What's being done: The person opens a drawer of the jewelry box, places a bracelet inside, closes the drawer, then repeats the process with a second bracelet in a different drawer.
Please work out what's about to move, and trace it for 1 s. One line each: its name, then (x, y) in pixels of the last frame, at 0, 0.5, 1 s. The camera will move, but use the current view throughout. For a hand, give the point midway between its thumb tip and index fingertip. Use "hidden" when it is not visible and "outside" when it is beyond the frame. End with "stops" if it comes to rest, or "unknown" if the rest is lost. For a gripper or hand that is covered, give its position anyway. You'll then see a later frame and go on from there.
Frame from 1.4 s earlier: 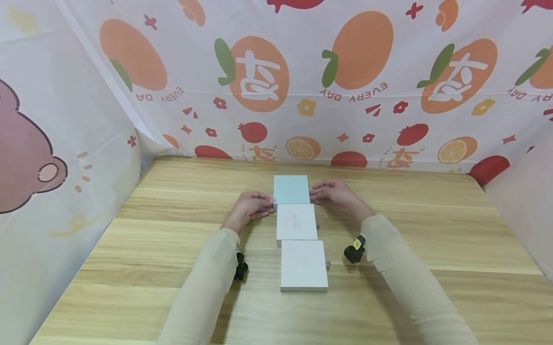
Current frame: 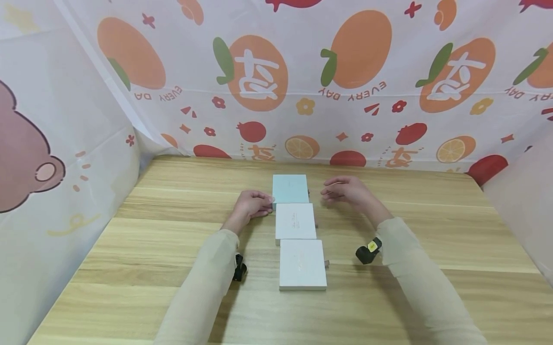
right hand: (312, 186) (322, 182) unknown

